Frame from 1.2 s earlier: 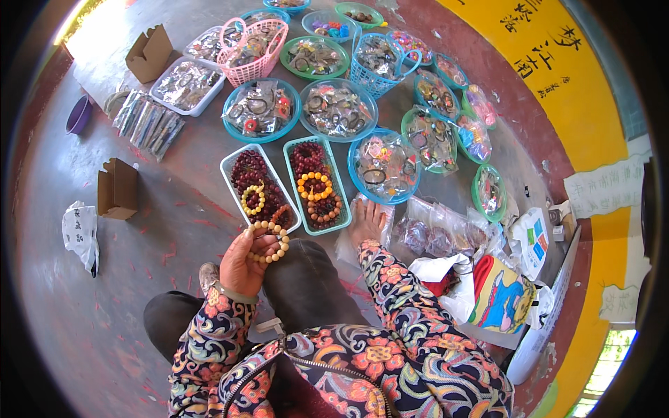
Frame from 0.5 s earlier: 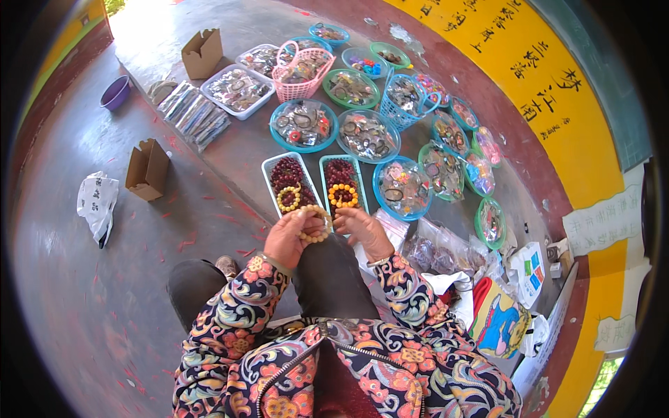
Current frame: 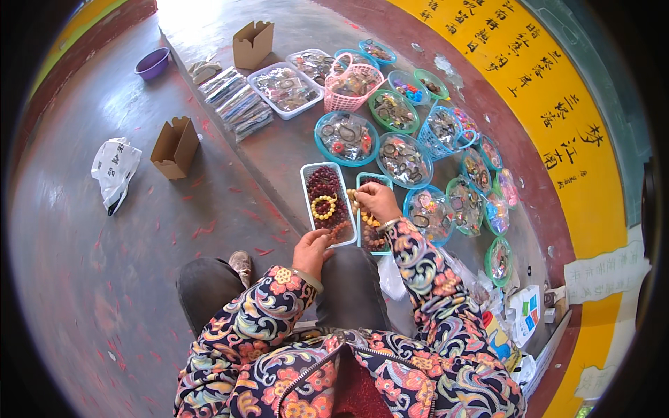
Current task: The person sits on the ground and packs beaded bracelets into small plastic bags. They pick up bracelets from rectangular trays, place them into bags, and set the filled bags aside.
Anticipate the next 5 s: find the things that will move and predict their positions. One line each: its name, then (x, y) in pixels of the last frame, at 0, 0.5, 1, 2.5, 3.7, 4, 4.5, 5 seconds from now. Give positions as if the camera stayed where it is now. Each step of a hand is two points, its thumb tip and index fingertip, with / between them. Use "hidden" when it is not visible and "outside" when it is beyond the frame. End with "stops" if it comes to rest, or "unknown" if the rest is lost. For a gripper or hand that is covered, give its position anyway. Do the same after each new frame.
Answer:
tan wooden bead bracelet: (353, 201) (326, 176) stops
dark red bead bracelet: hidden hidden hidden (460, 259) (395, 256) (398, 259) (389, 255) (369, 262)
small clear plastic zip bag: hidden hidden hidden (460, 261) (377, 253) (380, 255) (377, 251) (382, 253)
left hand: (327, 234)/(329, 230) (328, 237)/(332, 232) (375, 282)/(374, 280) (386, 287)/(394, 276) (352, 235)/(375, 238) (349, 236)/(372, 236) (348, 235)/(373, 237) (346, 230)/(376, 234)
right hand: (357, 192)/(357, 194) (359, 181)/(357, 185) (475, 246)/(472, 247) (473, 257)/(470, 250) (421, 236)/(412, 242) (424, 237)/(419, 242) (421, 229)/(417, 234) (420, 235)/(419, 239)

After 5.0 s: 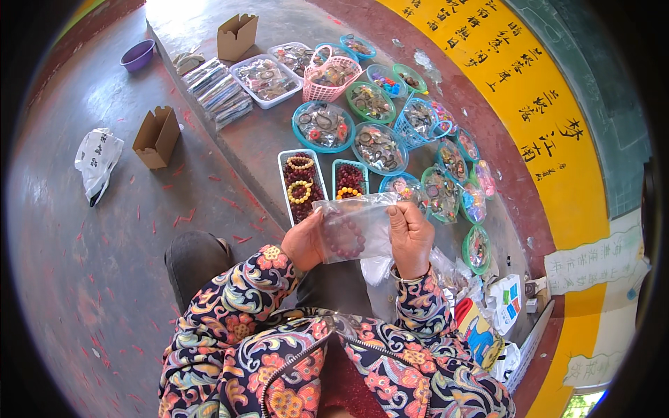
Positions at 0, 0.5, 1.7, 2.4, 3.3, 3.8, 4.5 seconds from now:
dark red bead bracelet: (343, 237) (338, 238) (324, 226) (322, 227) (325, 233) (323, 232) (345, 238)
small clear plastic zip bag: (355, 228) (359, 227) (363, 264) (363, 264) (370, 256) (374, 251) (395, 236)
left hand: (320, 207)/(349, 211) (324, 210)/(342, 211) (311, 208)/(322, 211) (311, 207)/(322, 211) (308, 210)/(321, 215) (310, 211)/(322, 214) (331, 221)/(341, 218)
right hand: (392, 208)/(391, 213) (389, 206)/(392, 210) (379, 273)/(373, 269) (372, 267)/(371, 268) unknown

